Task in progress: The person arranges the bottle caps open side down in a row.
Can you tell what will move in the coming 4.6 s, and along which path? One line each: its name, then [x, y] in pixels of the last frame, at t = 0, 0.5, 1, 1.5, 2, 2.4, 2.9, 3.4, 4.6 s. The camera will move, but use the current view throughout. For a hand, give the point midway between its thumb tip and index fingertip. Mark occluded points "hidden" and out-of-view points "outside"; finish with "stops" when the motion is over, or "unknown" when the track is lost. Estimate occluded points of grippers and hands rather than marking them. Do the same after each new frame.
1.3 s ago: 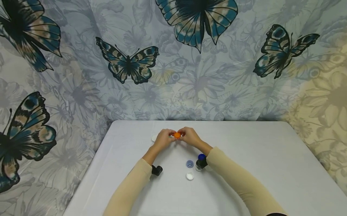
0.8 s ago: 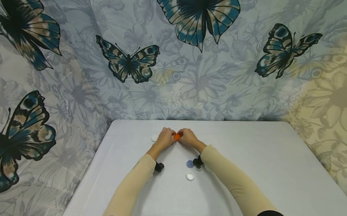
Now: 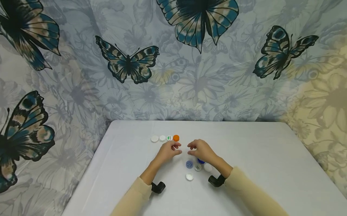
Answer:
light blue bottle cap with logo: [189, 164] [189, 164] [189, 164] [189, 162] [190, 158] stops
left hand: [186, 150] [194, 166] [193, 167] [193, 163] [195, 159] stops
right hand: [193, 151] [196, 166] [196, 167] [195, 164] [196, 160] [197, 157] [198, 158] [198, 157] [196, 159]

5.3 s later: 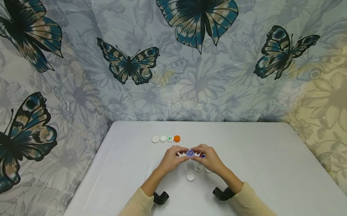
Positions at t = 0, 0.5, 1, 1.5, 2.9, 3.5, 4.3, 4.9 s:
light blue bottle cap with logo: [190, 154] [187, 143] [184, 136] stops
left hand: [194, 154] [191, 144] [189, 138] [189, 137] [193, 163] [194, 179] stops
right hand: [196, 154] [192, 144] [189, 138] [189, 138] [198, 163] [197, 179] [197, 183] [199, 183]

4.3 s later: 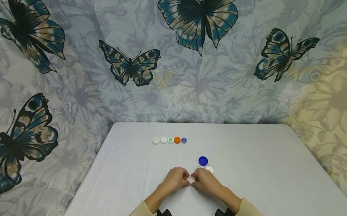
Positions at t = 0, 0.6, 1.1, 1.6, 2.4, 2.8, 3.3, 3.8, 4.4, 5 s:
white bottle cap with green lettering: [191, 179] [190, 179] [191, 180] [191, 178] [194, 160] [193, 156] [191, 154] [192, 156] [191, 156] [193, 151]
left hand: [194, 183] [194, 183] [194, 183] [194, 182] [198, 162] [197, 157] [195, 155] [195, 155] [195, 157] [197, 153]
right hand: [197, 184] [199, 185] [199, 185] [196, 182] [198, 163] [200, 160] [199, 158] [199, 157] [197, 159] [198, 153]

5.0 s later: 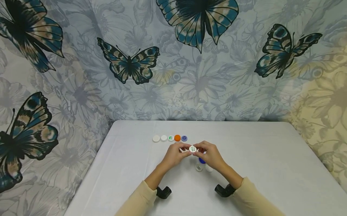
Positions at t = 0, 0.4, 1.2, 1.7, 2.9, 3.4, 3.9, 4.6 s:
white bottle cap with green lettering: [192, 149] [193, 140] [191, 136] [190, 137] stops
large dark blue bottle cap: [202, 160] [202, 160] [202, 160] [202, 160] [203, 159] [202, 158] [202, 157] [199, 151]
left hand: [197, 151] [197, 141] [195, 137] [195, 138] [206, 159] [205, 159] [206, 159] [203, 152]
right hand: [197, 151] [198, 142] [196, 137] [197, 139] [212, 158] [210, 158] [210, 158] [207, 152]

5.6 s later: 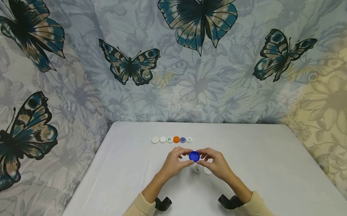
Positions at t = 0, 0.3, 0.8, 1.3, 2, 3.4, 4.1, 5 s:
large dark blue bottle cap: [194, 157] [194, 157] [193, 156] [193, 156] [193, 156] [196, 155] [198, 145] [196, 138]
left hand: [198, 157] [198, 157] [197, 156] [197, 155] [196, 156] [200, 157] [202, 146] [201, 139]
right hand: [201, 157] [202, 159] [202, 159] [200, 157] [201, 157] [202, 158] [204, 146] [202, 140]

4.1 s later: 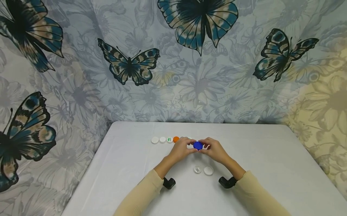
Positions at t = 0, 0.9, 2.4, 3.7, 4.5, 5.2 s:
white bottle cap with gray mark: [197, 170] [197, 170] [197, 169] [195, 161] [193, 155] [193, 153]
left hand: [202, 147] [201, 140] [201, 169] [199, 163] [197, 154] [197, 154]
right hand: [204, 147] [202, 140] [204, 171] [201, 163] [200, 157] [200, 155]

